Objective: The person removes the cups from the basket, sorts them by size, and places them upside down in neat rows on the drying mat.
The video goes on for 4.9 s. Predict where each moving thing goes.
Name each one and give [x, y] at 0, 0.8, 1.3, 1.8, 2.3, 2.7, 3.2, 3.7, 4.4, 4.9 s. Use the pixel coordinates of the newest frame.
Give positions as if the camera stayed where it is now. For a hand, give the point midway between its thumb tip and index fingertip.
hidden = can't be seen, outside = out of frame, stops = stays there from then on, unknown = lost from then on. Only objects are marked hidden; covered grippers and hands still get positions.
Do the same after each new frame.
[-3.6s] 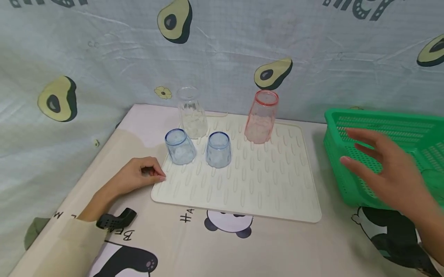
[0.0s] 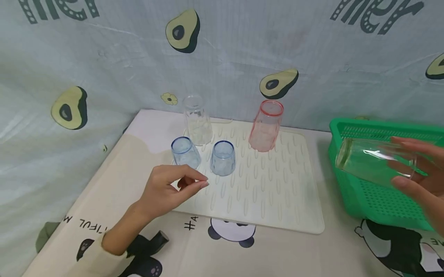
small green glass: [376, 162] [315, 164] [293, 169] [280, 167] [276, 167] [275, 166] [281, 156] [281, 150] [266, 158] [265, 161]
left hand: [202, 186] [262, 183] [264, 160] [261, 156] [264, 152] [259, 153] [222, 177] [187, 190] [167, 187] [166, 190]
right hand: [390, 157] [333, 164] [306, 168] [290, 165] [275, 166] [273, 166] [281, 155] [281, 147] [265, 153] [264, 158]

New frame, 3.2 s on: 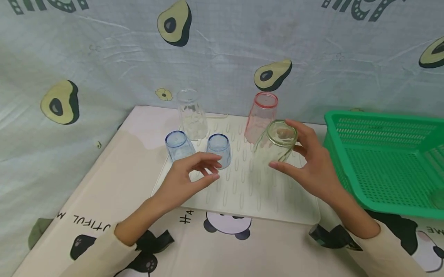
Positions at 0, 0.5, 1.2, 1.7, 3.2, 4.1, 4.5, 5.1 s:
small green glass: [275, 144] [275, 138] [261, 149] [260, 152] stops
left hand: [218, 169] [183, 184] [162, 182] [162, 185] stops
right hand: [276, 145] [276, 137] [261, 145] [260, 150] [259, 151] [267, 142] [276, 133] [323, 129]

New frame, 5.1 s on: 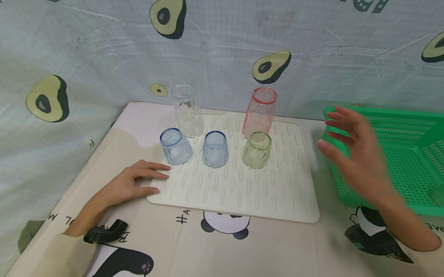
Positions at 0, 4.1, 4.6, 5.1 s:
left hand: [161, 185] [162, 185] [164, 185] [182, 181]

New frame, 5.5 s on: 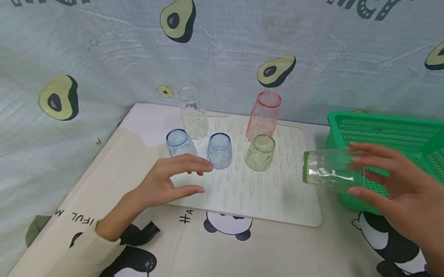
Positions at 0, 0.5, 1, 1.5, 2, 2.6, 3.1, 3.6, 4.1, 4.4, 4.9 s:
small green glass: [334, 169] [295, 182] [276, 187] [273, 188] [267, 190] [282, 177] [308, 153] [303, 153] [299, 154] [296, 156] [292, 155]
left hand: [205, 182] [230, 181] [252, 185] [254, 187] [258, 185] [239, 183] [198, 189] [172, 197] [158, 194] stops
right hand: [348, 173] [309, 189] [290, 194] [281, 187] [262, 198] [280, 182] [310, 153] [304, 152] [299, 153] [295, 155] [290, 154]

